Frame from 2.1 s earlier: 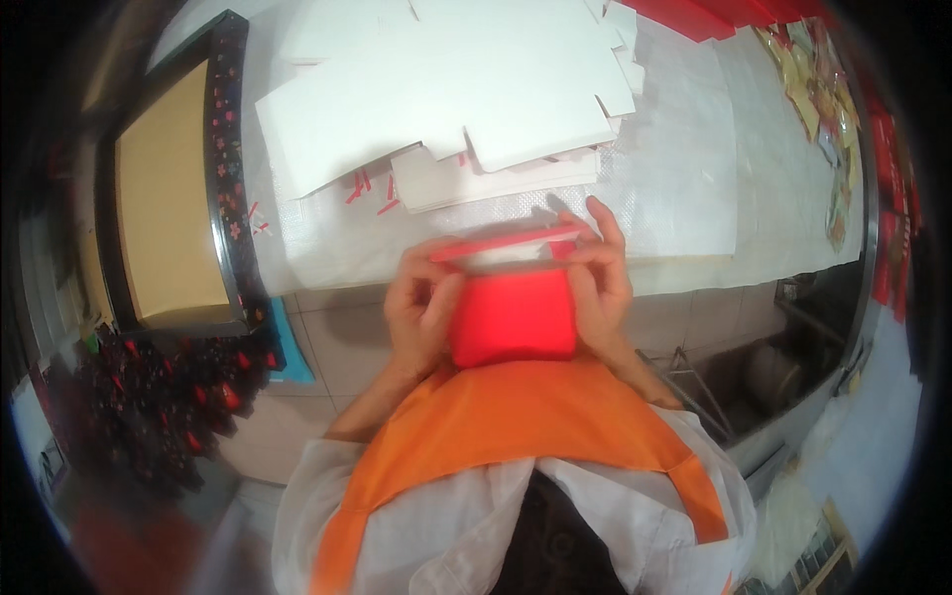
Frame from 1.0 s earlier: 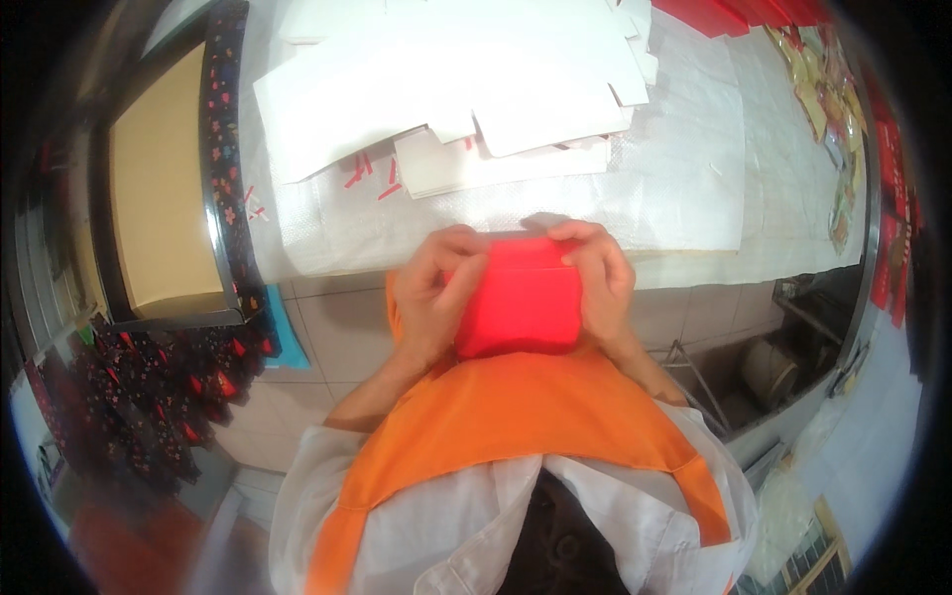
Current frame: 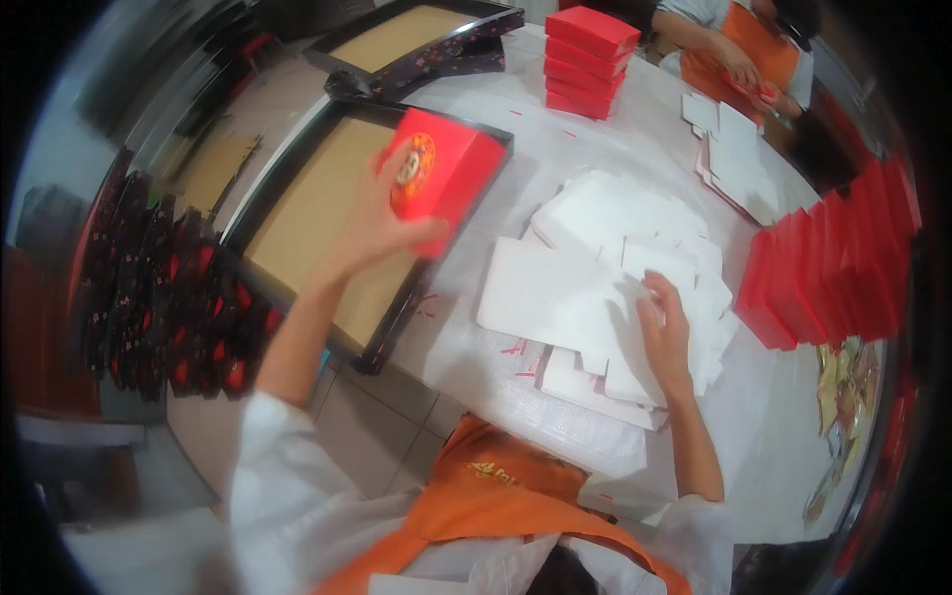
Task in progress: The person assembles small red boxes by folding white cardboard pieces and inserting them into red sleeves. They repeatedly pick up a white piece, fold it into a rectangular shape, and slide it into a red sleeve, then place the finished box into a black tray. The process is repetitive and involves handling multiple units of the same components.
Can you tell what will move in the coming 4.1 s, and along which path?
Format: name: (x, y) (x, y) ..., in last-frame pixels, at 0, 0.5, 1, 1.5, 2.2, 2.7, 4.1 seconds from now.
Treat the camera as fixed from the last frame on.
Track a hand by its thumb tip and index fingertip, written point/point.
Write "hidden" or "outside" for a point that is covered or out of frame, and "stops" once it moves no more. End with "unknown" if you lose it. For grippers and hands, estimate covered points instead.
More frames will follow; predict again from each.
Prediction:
red box with gold emblem: (439, 178) (464, 164) stops
red and white folding carton: (595, 305) (595, 305) (595, 305) (595, 305) (591, 303) (574, 298) (574, 323)
left hand: (438, 227)/(411, 154) (440, 173)/(416, 150) (473, 238)/(455, 204) (507, 303)/(482, 270) (499, 271)/(491, 269) (495, 277)/(501, 254) (499, 361)/(508, 346)
right hand: (639, 305)/(644, 282) (627, 324)/(629, 303) (631, 322)/(632, 306) (629, 322)/(629, 304) (643, 316)/(644, 296) (708, 569)/(691, 553) (652, 268)/(652, 245)

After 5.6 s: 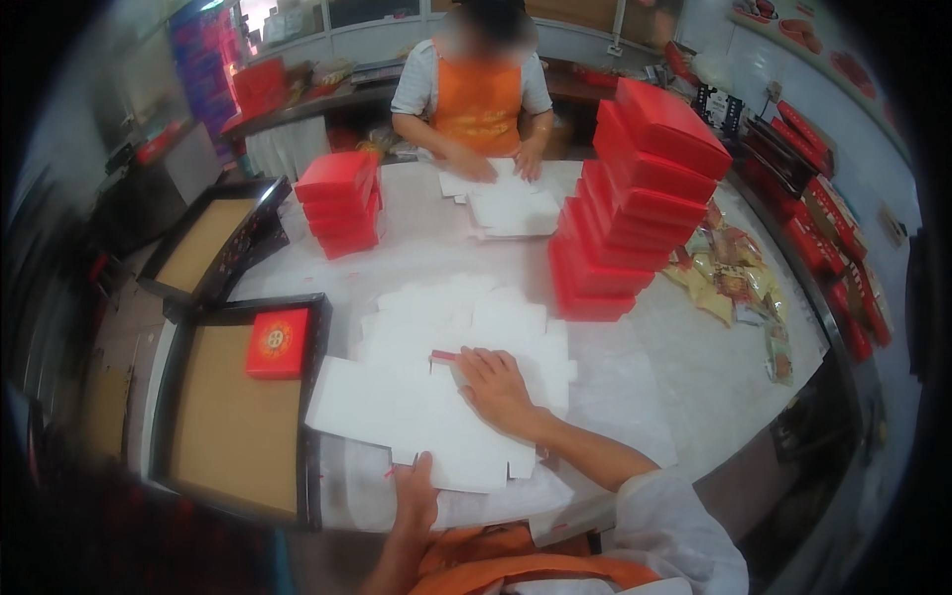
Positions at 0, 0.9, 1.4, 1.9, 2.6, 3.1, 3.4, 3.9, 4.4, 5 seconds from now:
red and white folding carton: (431, 416) (423, 421) (430, 410) (431, 396) (422, 399) (426, 396) (422, 394) (407, 370) (430, 409) (480, 451)
left hand: (435, 470)/(434, 462) (447, 483)/(455, 482) (459, 478)/(464, 479) (393, 453)/(374, 435) (357, 417)/(335, 397) (331, 415)/(323, 408) (301, 390)/(305, 393) (306, 402)/(298, 377) (327, 465)/(318, 439) (383, 466)/(400, 421)
right hand: (465, 391)/(461, 357) (460, 385)/(455, 362) (457, 342)/(456, 334) (439, 381)/(429, 355) (447, 377)/(437, 352) (457, 379)/(447, 354) (459, 379)/(451, 352) (494, 353)/(491, 329) (530, 360)/(522, 351) (580, 410)/(569, 402)

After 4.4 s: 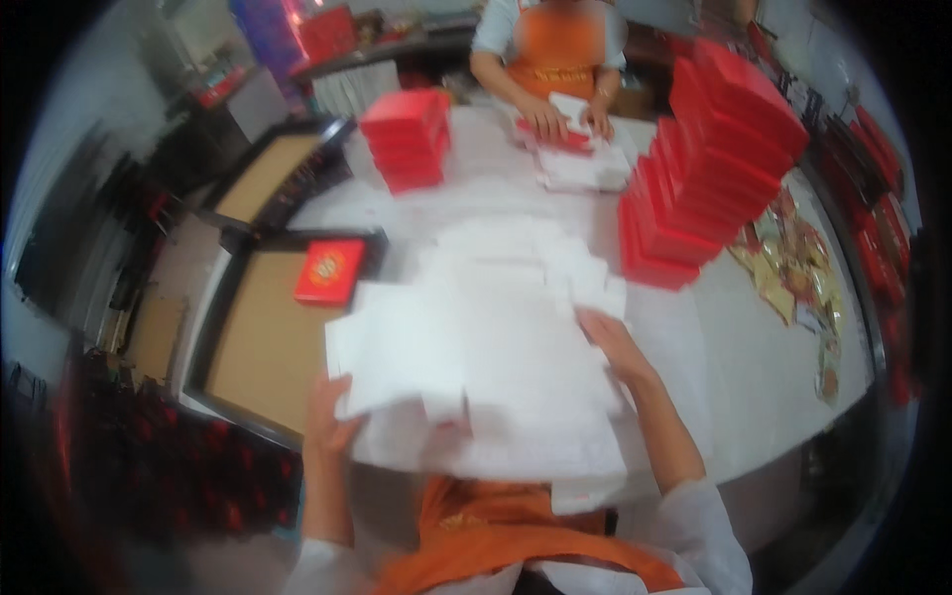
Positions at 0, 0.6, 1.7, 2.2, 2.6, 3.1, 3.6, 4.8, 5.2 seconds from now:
red and white folding carton: (476, 350) (519, 401) (531, 391) (524, 387) (523, 387) (525, 396) (514, 407) (522, 405) (560, 367)
left hand: (361, 393)/(357, 366) (414, 399)/(442, 356) (521, 379)/(501, 376) (516, 373)/(498, 373) (513, 374)/(496, 374) (516, 382)/(502, 380) (519, 385)/(510, 378) (519, 375)/(517, 373) (496, 354)/(453, 305)
right hand: (587, 315)/(580, 306) (629, 378)/(619, 367) (579, 367)/(562, 350) (575, 370)/(558, 346) (571, 378)/(556, 349) (571, 386)/(557, 355) (566, 394)/(549, 366) (565, 397)/(552, 361) (585, 400)/(618, 343)

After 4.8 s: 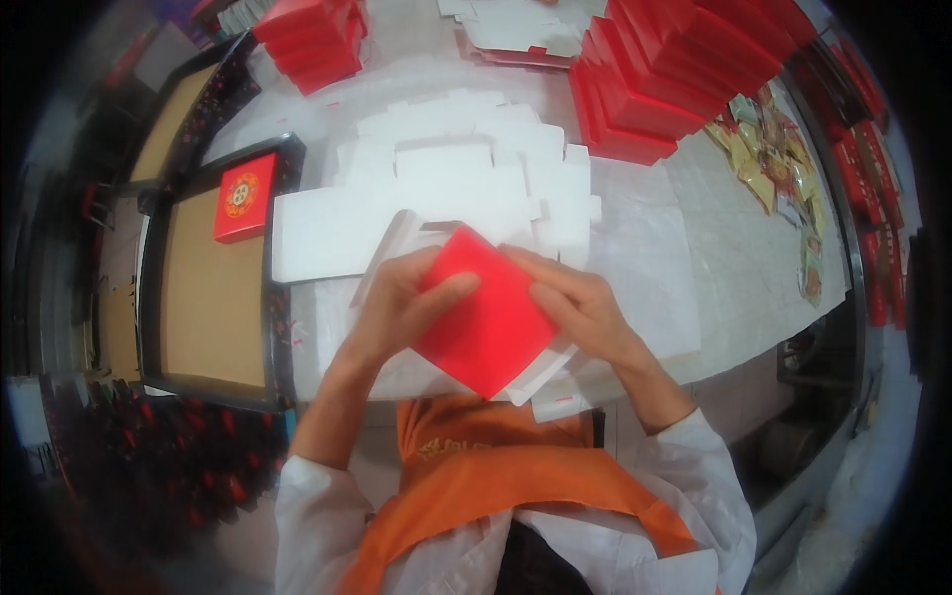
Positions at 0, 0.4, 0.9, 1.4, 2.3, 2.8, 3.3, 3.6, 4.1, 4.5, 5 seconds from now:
red and white folding carton: (480, 311) (521, 257) (506, 406) (501, 404) (506, 405) (532, 336) (485, 280) (494, 278) (463, 287) (439, 275) (445, 270)
yellow snack packet: hidden hidden hidden hidden hidden hidden hidden (735, 165) (605, 252) (552, 236) (531, 287)
left hand: (472, 275)/(469, 271) (436, 255)/(370, 203) (463, 393)/(454, 355) (470, 372)/(450, 357) (473, 370)/(456, 377) (481, 309)/(475, 258) (443, 281)/(405, 238) (445, 269)/(415, 232) (406, 268)/(385, 237) (374, 272)/(347, 232) (375, 267)/(351, 223)
right hand: (532, 295)/(511, 252) (558, 296)/(589, 224) (559, 354)/(527, 346) (552, 348)/(556, 331) (544, 358)/(522, 346) (632, 263)/(633, 214) (730, 156)/(727, 153) (750, 180)/(745, 176) (664, 256)/(653, 240) (590, 246)/(580, 247) (559, 247)/(545, 260)

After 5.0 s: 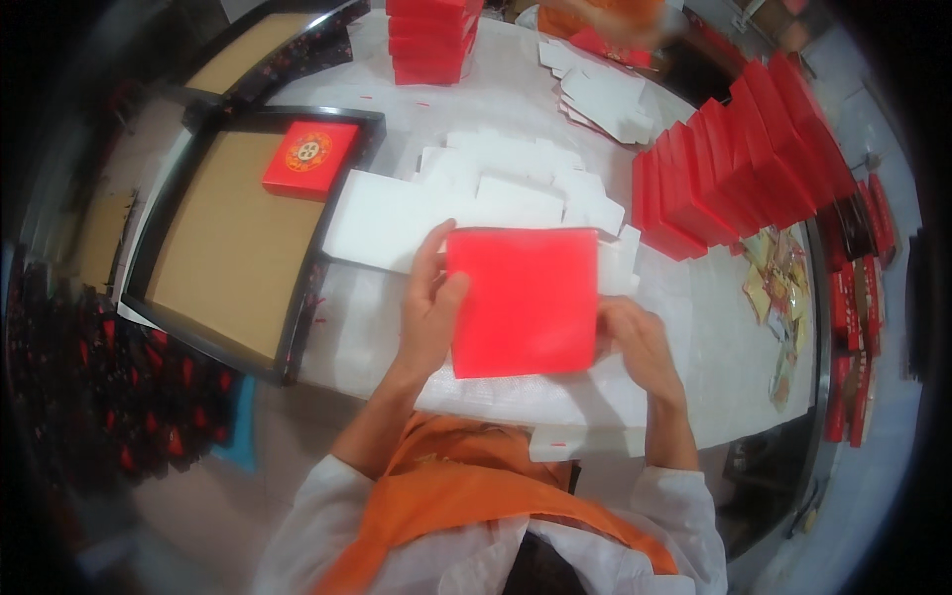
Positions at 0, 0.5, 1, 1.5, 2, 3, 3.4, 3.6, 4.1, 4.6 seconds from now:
red and white folding carton: (522, 300) (538, 348) (510, 444) (508, 441) (515, 432) (516, 435) (514, 436) (514, 432) (522, 387) (250, 240)
yellow snack packet: (572, 339) (539, 377) (506, 412) (506, 412) hidden hidden hidden hidden hidden hidden
left hand: (460, 275)/(445, 226) (476, 366)/(460, 336) (465, 432)/(459, 421) (466, 415)/(445, 405) (484, 409)/(483, 396) (478, 412)/(481, 407) (472, 413)/(472, 415) (466, 406)/(469, 404) (495, 427)/(515, 371) (274, 281)/(241, 229)
right hand: (620, 312)/(604, 320) (607, 339)/(618, 305) (554, 416)/(548, 425) (550, 423)/(557, 416) (547, 411)/(547, 401) (550, 407)/(535, 412) (545, 416)/(529, 421) (546, 422)/(538, 416) (598, 300)/(571, 291) (569, 257)/(562, 242)

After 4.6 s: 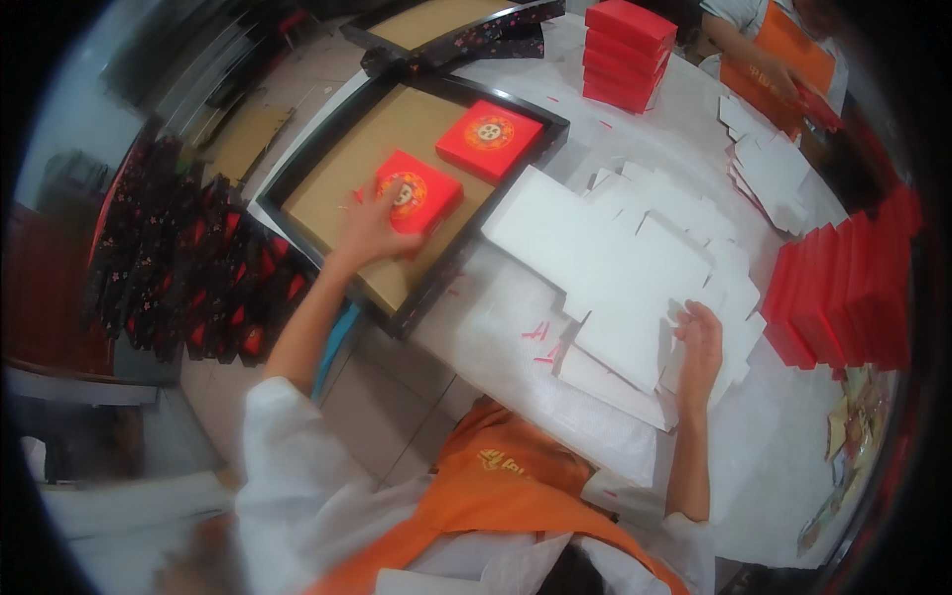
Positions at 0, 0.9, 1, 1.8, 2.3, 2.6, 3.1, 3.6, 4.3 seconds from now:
red and white folding carton: (409, 198) (449, 186) stops
red and white folding carton: (610, 275) (610, 275) (610, 275) (610, 275) (610, 275) (610, 275) (618, 284) (628, 280) (624, 332)
left hand: (417, 242)/(399, 184) (502, 215)/(483, 189) (517, 221)/(496, 193) (496, 236)/(479, 208) (509, 233)/(494, 204) (511, 236)/(499, 208) (505, 217)/(502, 200) (545, 190)/(552, 170) (581, 396)/(574, 395)
right hand: (696, 322)/(693, 305) (683, 348)/(690, 329) (676, 350)/(683, 331) (682, 348)/(687, 327) (680, 348)/(684, 331) (680, 348)/(683, 332) (675, 351)/(676, 336) (673, 348)/(676, 338) (732, 410)/(739, 377)

